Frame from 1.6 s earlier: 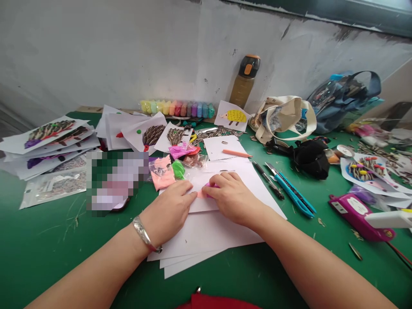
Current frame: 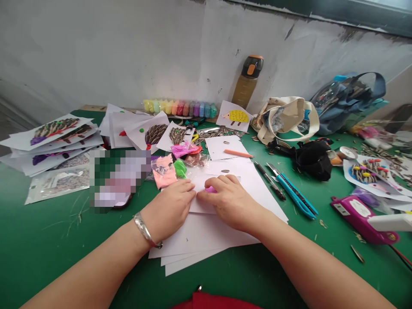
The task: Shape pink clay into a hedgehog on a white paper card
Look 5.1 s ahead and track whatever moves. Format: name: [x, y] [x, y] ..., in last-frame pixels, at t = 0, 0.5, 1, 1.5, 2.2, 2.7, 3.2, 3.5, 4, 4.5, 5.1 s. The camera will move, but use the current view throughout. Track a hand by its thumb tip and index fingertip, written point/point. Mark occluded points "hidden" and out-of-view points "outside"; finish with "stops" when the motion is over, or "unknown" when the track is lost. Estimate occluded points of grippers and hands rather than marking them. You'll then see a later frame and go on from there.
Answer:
left hand: [190, 198]/[195, 203] [191, 198]/[197, 204] [185, 200]/[202, 196] [185, 200]/[204, 190] [186, 199]/[207, 188] [189, 198]/[207, 188] [190, 195]/[208, 184] [191, 194]/[210, 184] [191, 194]/[208, 183] [184, 195]/[199, 198] [184, 196]/[198, 200]
right hand: [213, 197]/[201, 199] [212, 194]/[207, 198] [229, 182]/[221, 187] [230, 181]/[222, 184] [231, 181]/[221, 184] [231, 181]/[222, 185] [231, 180]/[223, 185] [231, 180]/[222, 185] [231, 180]/[222, 184] [220, 202]/[203, 204] [221, 202]/[202, 204]

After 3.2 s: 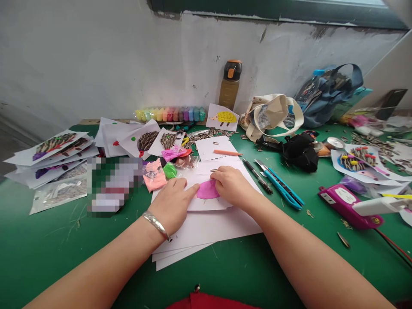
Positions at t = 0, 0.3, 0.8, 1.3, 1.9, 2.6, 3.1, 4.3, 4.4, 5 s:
left hand: [180, 196]/[199, 185] [181, 195]/[200, 184] [180, 195]/[198, 184] [175, 196]/[190, 198] [174, 198]/[189, 201] [175, 201]/[190, 201] [179, 201]/[188, 204] [183, 200]/[189, 204] [183, 201]/[190, 204] [185, 204]/[195, 200]
right hand: [219, 179]/[213, 184] [219, 179]/[213, 184] [220, 179]/[212, 184] [208, 200]/[192, 204] [209, 200]/[191, 203] [210, 201]/[194, 205] [208, 202]/[193, 204] [211, 197]/[194, 199] [210, 199]/[194, 200] [214, 195]/[196, 196]

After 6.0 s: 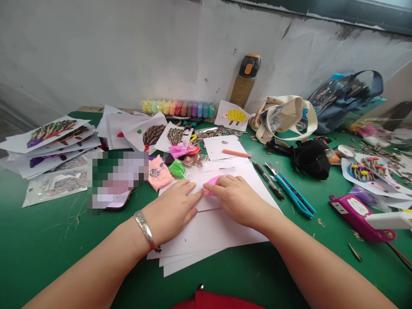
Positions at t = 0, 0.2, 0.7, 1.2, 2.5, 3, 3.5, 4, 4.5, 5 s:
left hand: [196, 207]/[204, 199] [196, 207]/[202, 200] [196, 207]/[202, 200] [195, 207]/[202, 200] [190, 202]/[195, 205] [190, 203]/[194, 206] [189, 203]/[194, 206] stops
right hand: [222, 195]/[205, 192] [220, 195]/[205, 193] [222, 194]/[205, 194] [236, 190]/[215, 190] [226, 192]/[223, 185] [226, 192]/[224, 172] [226, 196]/[223, 170] [214, 198]/[220, 172] [213, 194]/[221, 170] [220, 194]/[221, 169]

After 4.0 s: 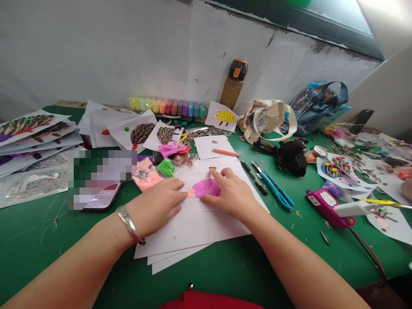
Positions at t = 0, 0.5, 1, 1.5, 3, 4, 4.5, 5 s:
right hand: [203, 196]/[210, 171] [202, 192]/[210, 169] [209, 192]/[211, 169] [206, 190]/[213, 166] [213, 193]/[209, 183] [212, 193]/[204, 183] [220, 168]/[218, 176] [215, 168]/[210, 172]

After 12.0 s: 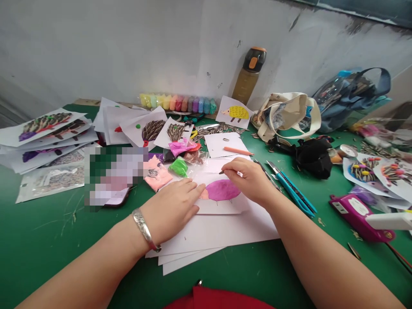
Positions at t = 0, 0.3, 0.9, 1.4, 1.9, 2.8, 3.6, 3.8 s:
left hand: [196, 204]/[203, 197] [195, 205]/[201, 199] [197, 205]/[202, 197] [196, 213]/[204, 199] [198, 212]/[203, 201] [194, 207]/[197, 202] [194, 205]/[195, 203] [193, 195]/[193, 198]

